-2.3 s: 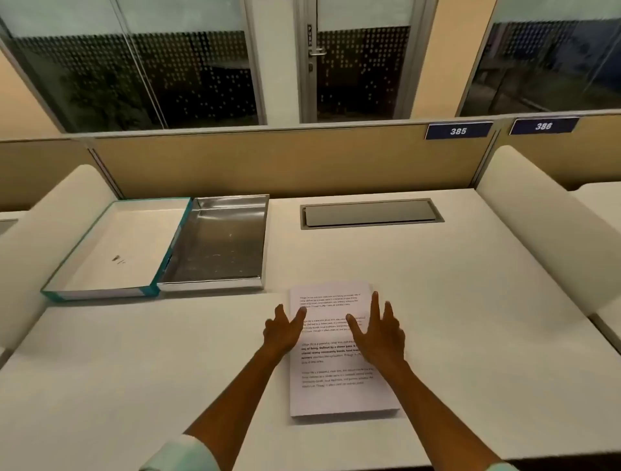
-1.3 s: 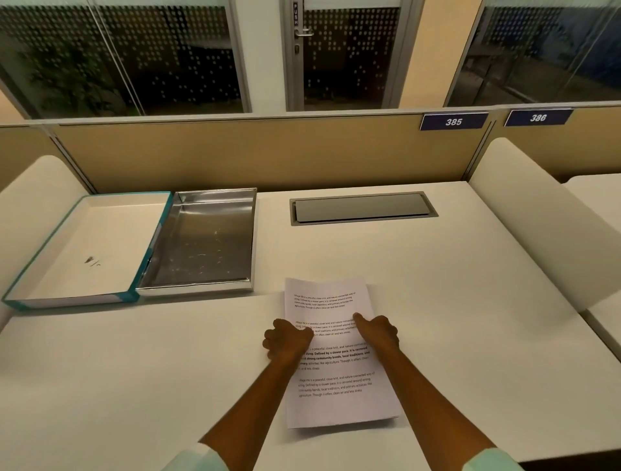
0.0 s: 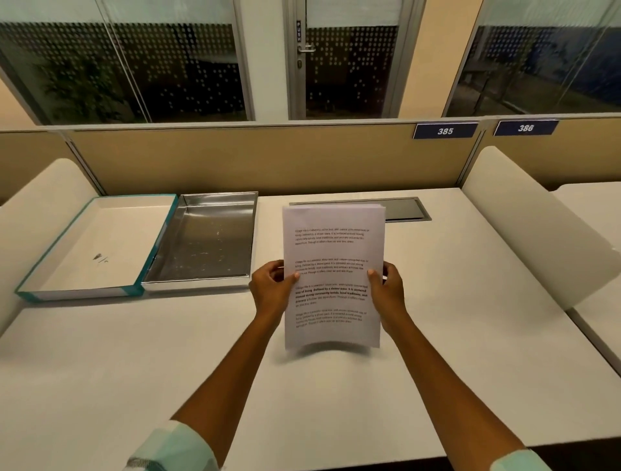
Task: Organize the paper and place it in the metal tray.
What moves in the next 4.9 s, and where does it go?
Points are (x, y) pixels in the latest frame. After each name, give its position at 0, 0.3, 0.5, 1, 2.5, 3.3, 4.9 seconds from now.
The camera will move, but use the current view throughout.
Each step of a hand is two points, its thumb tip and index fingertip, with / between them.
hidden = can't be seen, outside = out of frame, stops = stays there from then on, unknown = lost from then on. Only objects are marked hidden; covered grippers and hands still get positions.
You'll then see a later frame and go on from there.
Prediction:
stack of printed paper: (333, 277) (338, 285) (338, 292) (340, 294) (212, 243) (207, 226) (204, 234)
left hand: (299, 272)/(288, 265) (300, 287)/(289, 274) (302, 292)/(291, 278) (306, 304)/(298, 287) (182, 252)/(178, 251) (182, 226)/(181, 229) (176, 266)/(177, 248)
right hand: (371, 269)/(373, 265) (376, 282)/(380, 274) (374, 290)/(381, 278) (370, 302)/(379, 282) (249, 246)/(256, 246) (233, 230)/(242, 230) unknown

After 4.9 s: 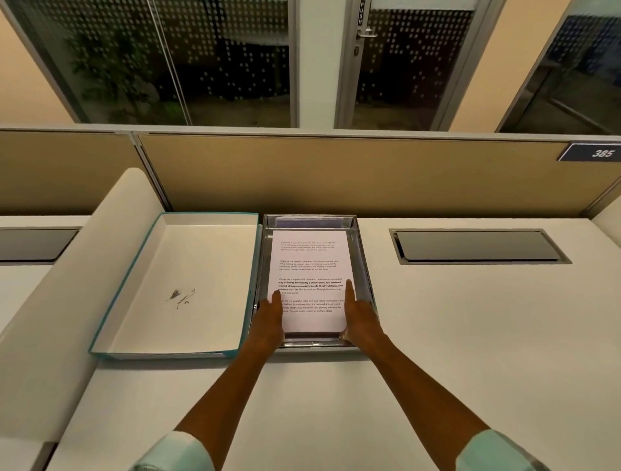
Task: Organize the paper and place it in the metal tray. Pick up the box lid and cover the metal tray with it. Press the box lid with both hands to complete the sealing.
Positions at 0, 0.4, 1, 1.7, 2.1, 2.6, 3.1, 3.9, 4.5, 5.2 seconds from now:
teal and white box lid: (186, 283) (186, 283) (186, 283) (192, 282) (183, 270) (271, 234) (308, 254) (313, 271) (312, 275) (312, 277)
left hand: (280, 319)/(276, 292) (292, 326)/(281, 278) (180, 315)/(170, 314) (175, 347)/(177, 356) (190, 335)/(177, 322) (254, 316)/(232, 295) (297, 335)/(286, 296) (262, 322)/(247, 308) (282, 320)/(261, 291) (296, 315)/(278, 286)

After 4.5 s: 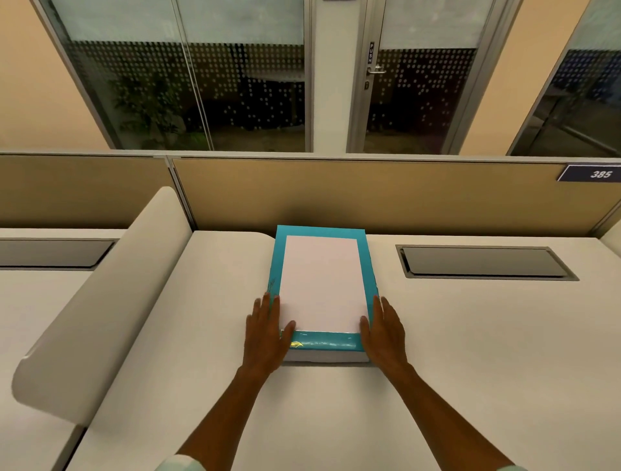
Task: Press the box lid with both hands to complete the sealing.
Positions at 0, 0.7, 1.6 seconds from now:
left hand: (292, 322)/(274, 295) (305, 318)/(289, 292) (308, 271)/(293, 250)
right hand: (362, 317)/(377, 296) (336, 314)/(351, 288) (331, 266)/(347, 248)

